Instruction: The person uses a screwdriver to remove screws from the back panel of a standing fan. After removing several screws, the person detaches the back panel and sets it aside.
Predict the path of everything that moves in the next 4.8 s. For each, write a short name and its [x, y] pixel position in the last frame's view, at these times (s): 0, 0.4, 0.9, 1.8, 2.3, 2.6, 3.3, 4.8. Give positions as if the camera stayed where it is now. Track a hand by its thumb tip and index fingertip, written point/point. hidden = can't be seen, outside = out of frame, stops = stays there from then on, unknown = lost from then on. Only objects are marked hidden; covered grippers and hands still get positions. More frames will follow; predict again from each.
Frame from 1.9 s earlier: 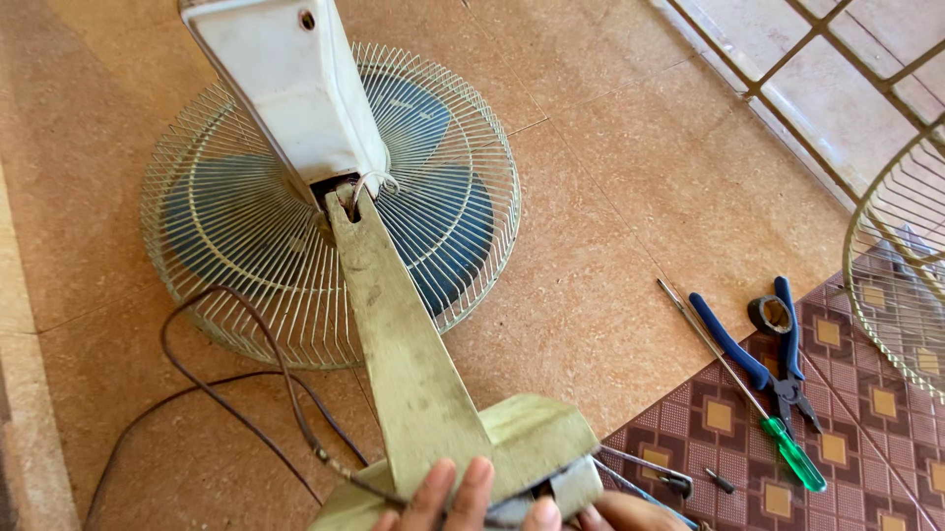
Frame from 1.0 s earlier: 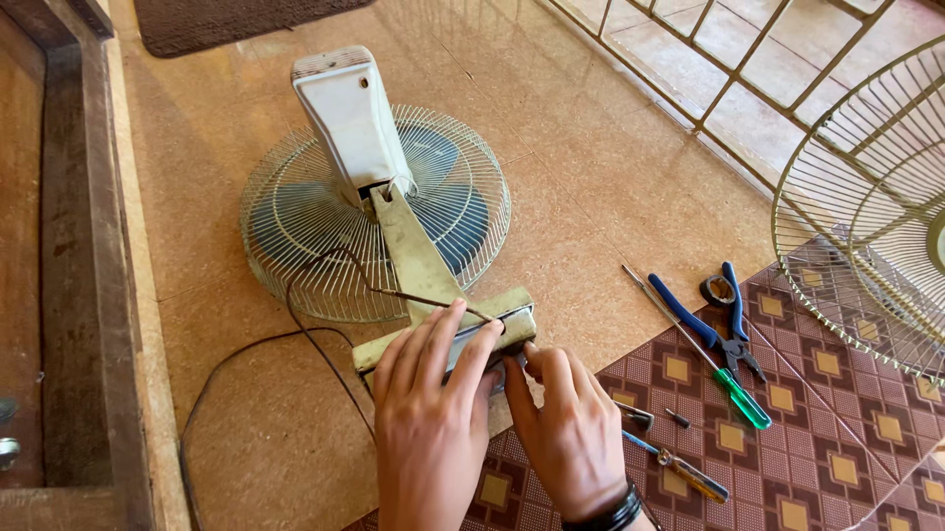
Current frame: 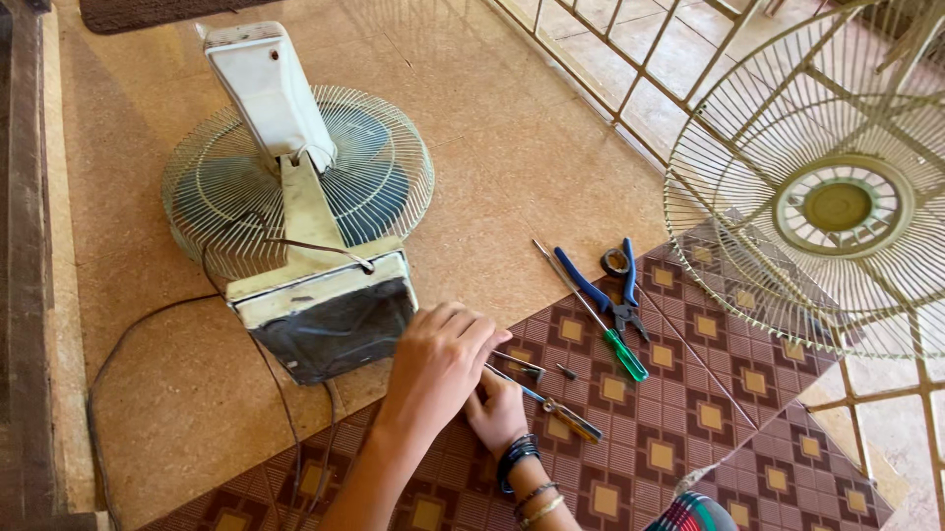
screwdriver with amber-brown handle: [549, 406] [549, 406] [549, 406] [467, 384] [451, 380] [457, 380] [448, 384] [376, 418]
small metal screw: hidden hidden hidden hidden [289, 369] [278, 336] [284, 324] [279, 328]
left hand: [490, 334]/[486, 321] [444, 380]/[437, 365] [485, 400]/[488, 385] [420, 374]/[428, 370] [281, 357]/[284, 357] [291, 342]/[276, 340] [290, 334]/[302, 352] [286, 346]/[309, 335]
right hand: [464, 383]/[469, 380] [472, 372]/[484, 386] [493, 382]/[493, 371] [461, 397]/[471, 386] [450, 398]/[452, 385] [447, 399]/[449, 387] [436, 400]/[438, 387] [353, 479]/[361, 433]

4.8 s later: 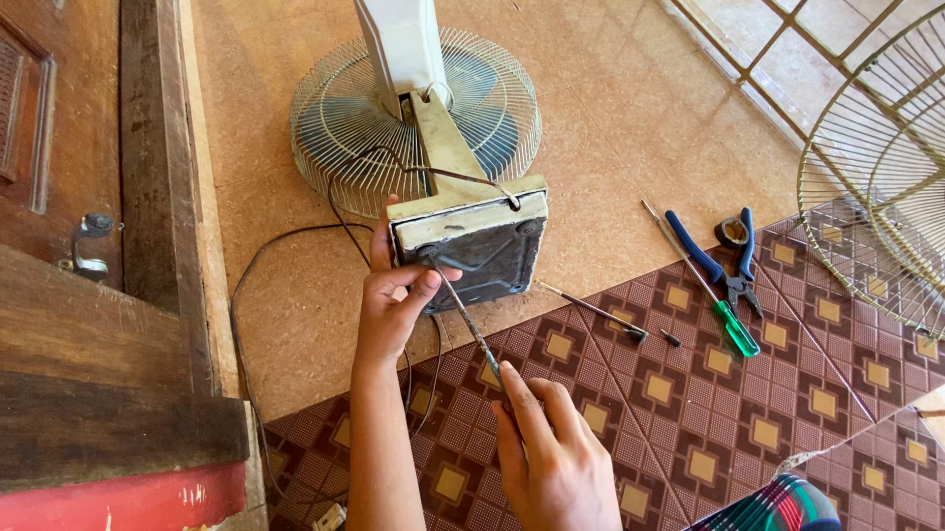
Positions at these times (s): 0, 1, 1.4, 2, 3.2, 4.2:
screwdriver with amber-brown handle: [493, 363] [501, 379] [505, 389] [502, 402] [489, 408] [485, 417]
small metal screw: [433, 261] [432, 254] [438, 255] [436, 277] [425, 285] [426, 285]
left hand: [438, 279]/[451, 273] [454, 280]/[448, 276] [455, 289]/[470, 297] [447, 319]/[472, 301] [455, 315]/[466, 305] [457, 312]/[469, 307]
right hand: [499, 409]/[508, 367] [507, 421]/[521, 378] [498, 416]/[525, 386] [497, 445]/[527, 409] [500, 469]/[511, 453] [481, 469]/[507, 455]

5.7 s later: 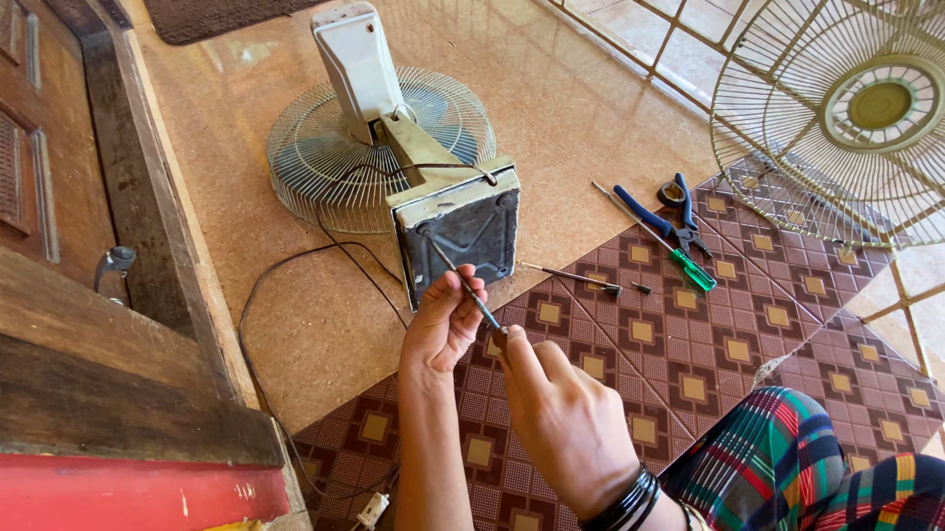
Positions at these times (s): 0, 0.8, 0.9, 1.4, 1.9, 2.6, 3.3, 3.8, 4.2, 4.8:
right hand: [508, 366]/[516, 337] [501, 370]/[513, 340] [501, 372]/[514, 339] [492, 369]/[506, 340] [497, 369]/[513, 338] [493, 363]/[521, 349] [494, 359]/[515, 353] [488, 353]/[512, 358] [492, 352]/[516, 351] [503, 343]/[522, 344]

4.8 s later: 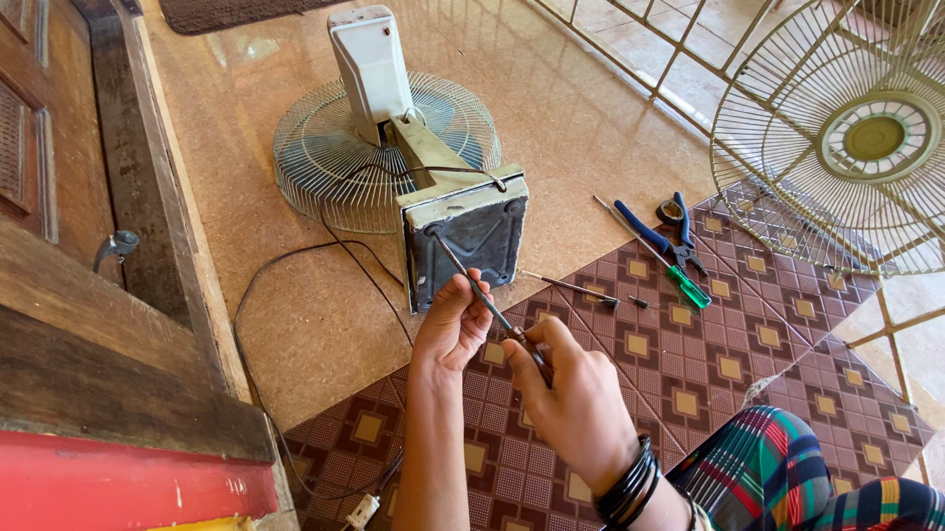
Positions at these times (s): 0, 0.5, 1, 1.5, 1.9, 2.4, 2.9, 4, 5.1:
screwdriver with amber-brown handle: [511, 329] [513, 328] [512, 332] [532, 331] [517, 334] [512, 335] [503, 335] [509, 340] [500, 338]
right hand: [509, 348]/[527, 350] [532, 334]/[524, 352] [540, 343]/[515, 354] [540, 356]/[551, 342] [523, 368]/[536, 339] [517, 371]/[532, 342] [506, 369]/[523, 343] [513, 363]/[526, 355] [516, 351]/[504, 371]

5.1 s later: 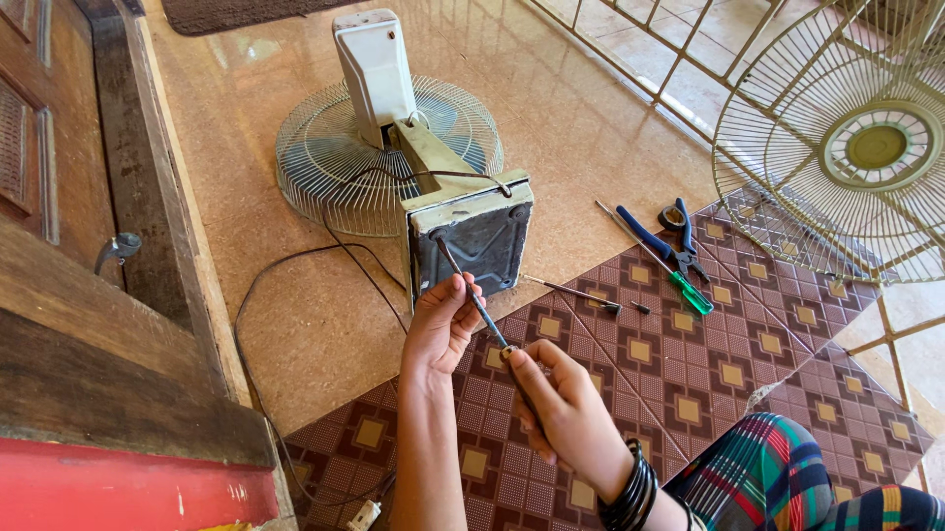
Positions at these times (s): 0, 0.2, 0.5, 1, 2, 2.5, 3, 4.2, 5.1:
screwdriver with amber-brown handle: [502, 344] [501, 346] [507, 346] [504, 345] [571, 334] [572, 342] [578, 347] [602, 313] [616, 282]
left hand: [458, 282]/[468, 281] [459, 280]/[468, 282] [461, 279]/[469, 284] [459, 279]/[471, 276] [510, 277]/[506, 266] [496, 233]/[438, 201] [504, 228]/[447, 200] [532, 213]/[503, 154] [545, 232]/[521, 231]
right hand: [519, 357]/[507, 376] [533, 351]/[495, 375] [519, 359]/[522, 354] [523, 346]/[507, 371] [572, 350]/[582, 335] [573, 354]/[580, 341] [577, 359]/[584, 345] [602, 328]/[605, 323] [619, 299]/[627, 280]

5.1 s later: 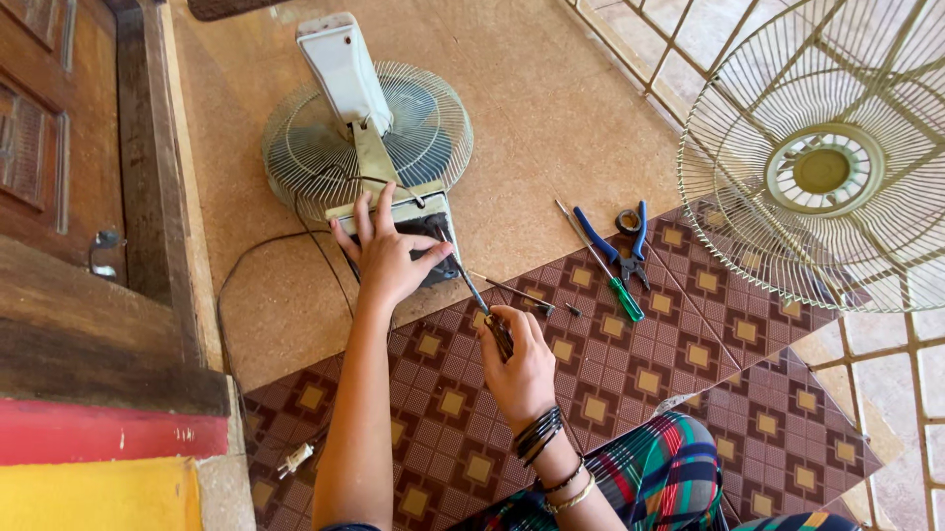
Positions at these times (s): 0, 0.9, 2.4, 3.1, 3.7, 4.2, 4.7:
left hand: [452, 252]/[436, 247] [453, 251]/[437, 246] [452, 267]/[463, 265] [451, 272]/[458, 265] [448, 267]/[456, 262] [451, 266]/[462, 260] [453, 266]/[466, 258]
right hand: [485, 327]/[497, 310] [480, 325]/[491, 310] [477, 323]/[491, 315] [484, 321]/[488, 315] [479, 319]/[485, 321] [474, 329]/[486, 325] [475, 336]/[479, 321]

